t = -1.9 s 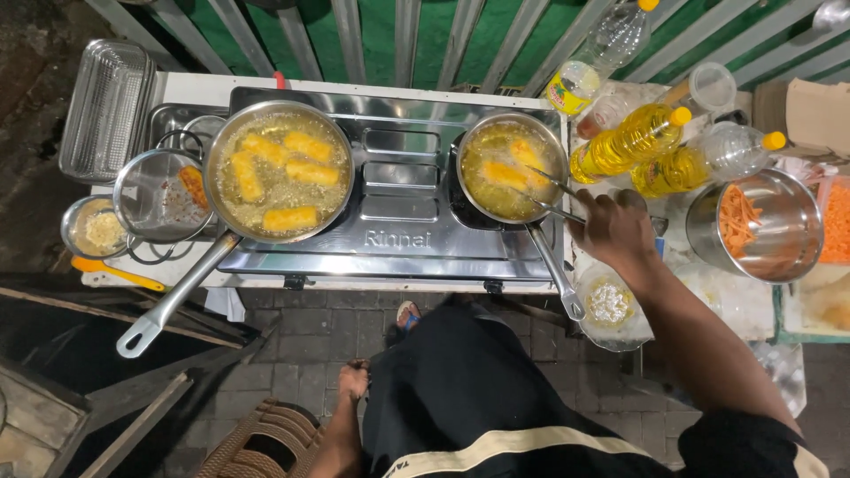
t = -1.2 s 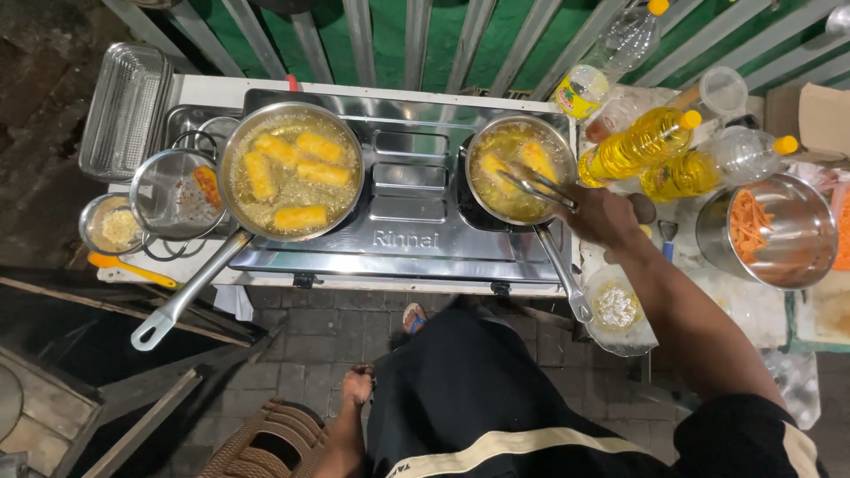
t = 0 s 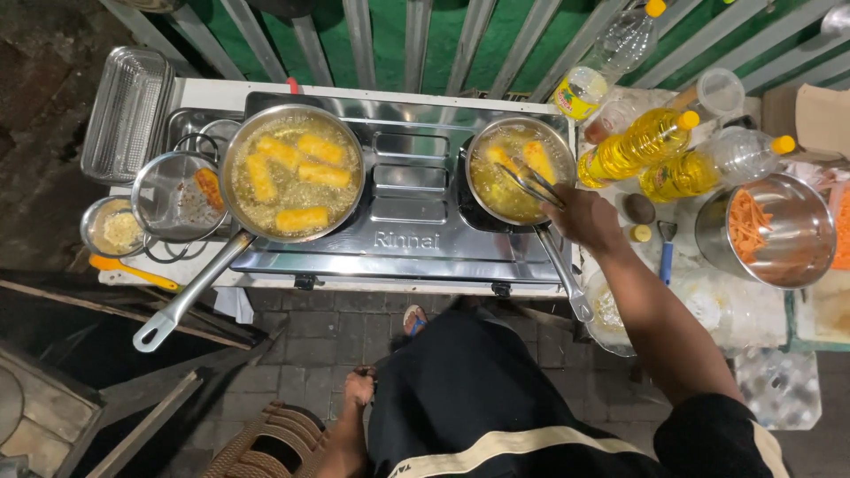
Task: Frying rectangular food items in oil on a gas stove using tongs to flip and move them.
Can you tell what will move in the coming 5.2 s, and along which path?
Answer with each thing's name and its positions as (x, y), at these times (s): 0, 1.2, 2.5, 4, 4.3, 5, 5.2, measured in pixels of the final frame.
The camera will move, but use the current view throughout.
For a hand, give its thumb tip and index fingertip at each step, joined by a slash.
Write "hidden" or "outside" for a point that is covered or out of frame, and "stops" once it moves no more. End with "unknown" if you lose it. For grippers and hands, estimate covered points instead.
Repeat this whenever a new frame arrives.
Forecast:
metal tongs: (534, 185) (592, 171) (623, 330) (627, 336) (627, 336) (622, 313) (680, 322)
left hand: (375, 368)/(379, 362) (361, 384)/(370, 358) (440, 361)/(419, 364) outside (345, 451)/(345, 454) (340, 384)/(337, 384) (329, 374)/(328, 377)
right hand: (546, 206)/(548, 204) (609, 188)/(621, 197) (621, 359)/(630, 349) (504, 371)/(500, 366) (576, 367)/(582, 354) (628, 336)/(633, 333) (637, 356)/(646, 339)

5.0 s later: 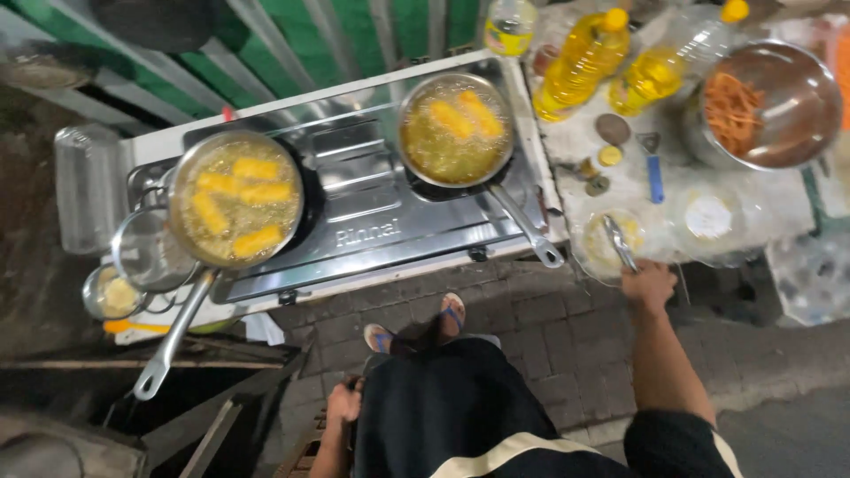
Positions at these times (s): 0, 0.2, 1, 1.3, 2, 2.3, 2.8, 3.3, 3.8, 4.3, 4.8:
metal tongs: (619, 244) (676, 240) (254, 239) (211, 254) (210, 253) (211, 246) (214, 233) (225, 226) (215, 242) (227, 239) (218, 241)
golden breaded roll: (210, 212) (210, 212) (210, 212) (210, 212) (210, 212) (210, 212) (210, 212) (205, 208) (193, 229) (197, 222) (186, 223)
left hand: (359, 380)/(359, 381) (347, 373)/(350, 376) (254, 361)/(255, 365) (252, 363)/(259, 366) (248, 366)/(257, 366) (250, 375)/(259, 369) (246, 375)/(253, 375) stops
right hand: (628, 267)/(635, 262) (637, 286)/(642, 266) (261, 272)/(282, 257) (211, 283)/(231, 269) (207, 283)/(224, 263) (209, 269)/(218, 249) (223, 259)/(222, 236) (229, 246)/(238, 225) (210, 260)/(236, 248) (226, 262)/(238, 238) (221, 262)/(241, 247)

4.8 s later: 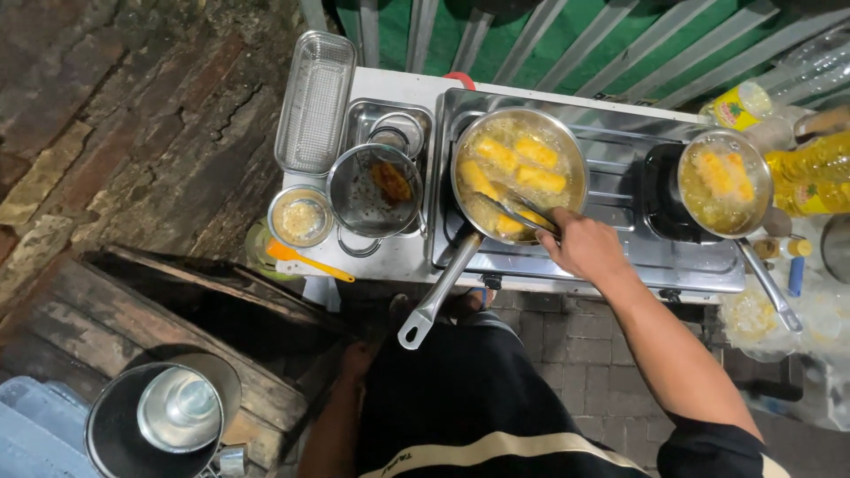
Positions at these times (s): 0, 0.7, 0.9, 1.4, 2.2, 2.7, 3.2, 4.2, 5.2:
metal tongs: (521, 212) (584, 202) (583, 205) (576, 218) (576, 219) (608, 208) (592, 209) (583, 215) (585, 173)
golden breaded roll: (541, 179) (540, 181) (540, 182) (527, 197) (532, 198) (534, 193) stops
right hand: (545, 236)/(558, 226) (596, 225)/(606, 210) (594, 229)/(603, 215) (595, 235)/(600, 228) (589, 240)/(596, 223) (616, 231)/(630, 222) (604, 235)/(618, 224) (596, 235)/(602, 220) (595, 195)/(605, 175)

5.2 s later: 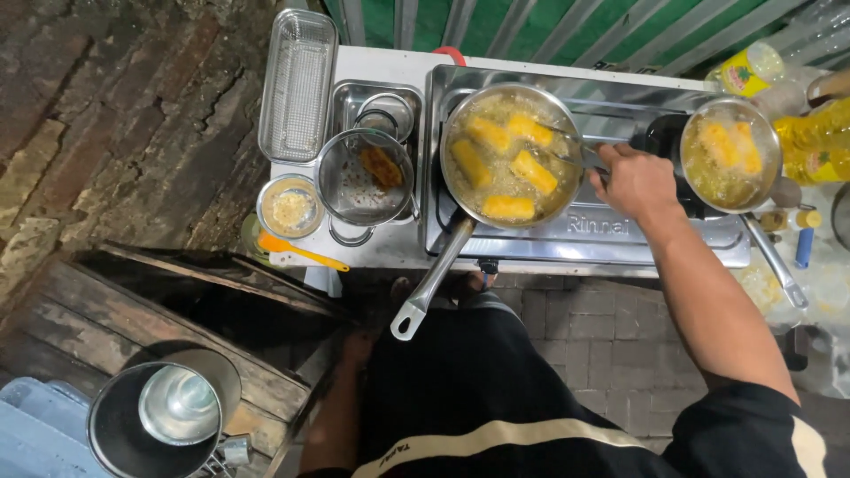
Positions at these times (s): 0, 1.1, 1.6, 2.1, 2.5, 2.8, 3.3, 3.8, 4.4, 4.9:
metal tongs: (580, 151) (586, 162) (527, 155) (535, 158) (546, 159) (535, 159) (573, 215) (568, 207) (566, 207) (580, 198)
right hand: (591, 175)/(601, 153) (599, 179)/(611, 158) (547, 183)/(558, 161) (556, 181)/(565, 172) (566, 186)/(581, 173) (557, 185)/(572, 174) (591, 233)/(597, 209) (591, 225)/(597, 204) (583, 225)/(586, 202) (608, 221)/(616, 193)

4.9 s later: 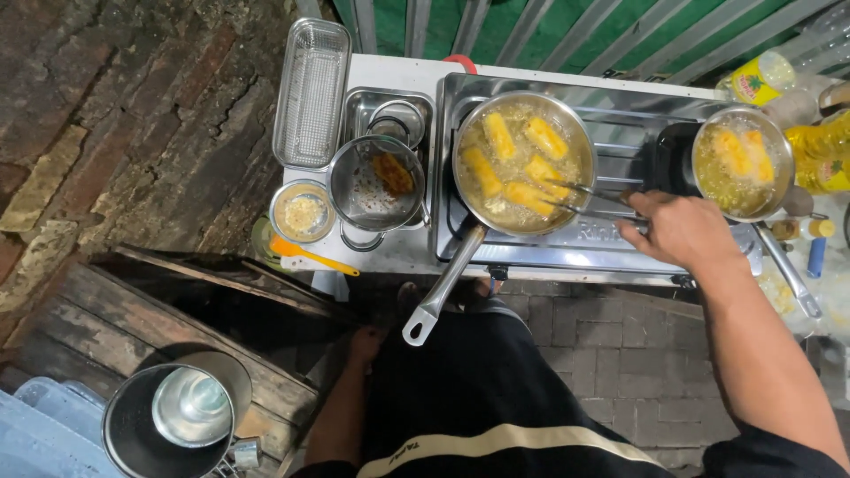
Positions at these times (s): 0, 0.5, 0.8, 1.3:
metal tongs: (594, 203) (580, 217) (617, 183) (589, 175)
right hand: (622, 226)/(630, 198) (602, 234)/(608, 208) (663, 204)/(663, 187) (626, 189)/(617, 176)

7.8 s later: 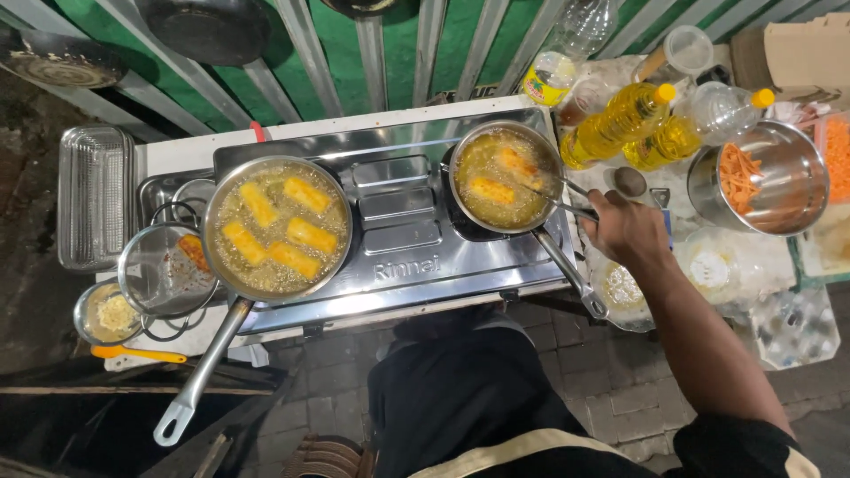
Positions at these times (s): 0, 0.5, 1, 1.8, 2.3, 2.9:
metal tongs: (567, 198) (586, 175) (594, 172) (769, 275) (735, 301) (726, 288)
right hand: (582, 220)/(591, 202) (598, 208)/(613, 176) (622, 181)/(629, 167) (789, 260)/(748, 262) (743, 305)/(714, 304) (732, 297)/(705, 289)

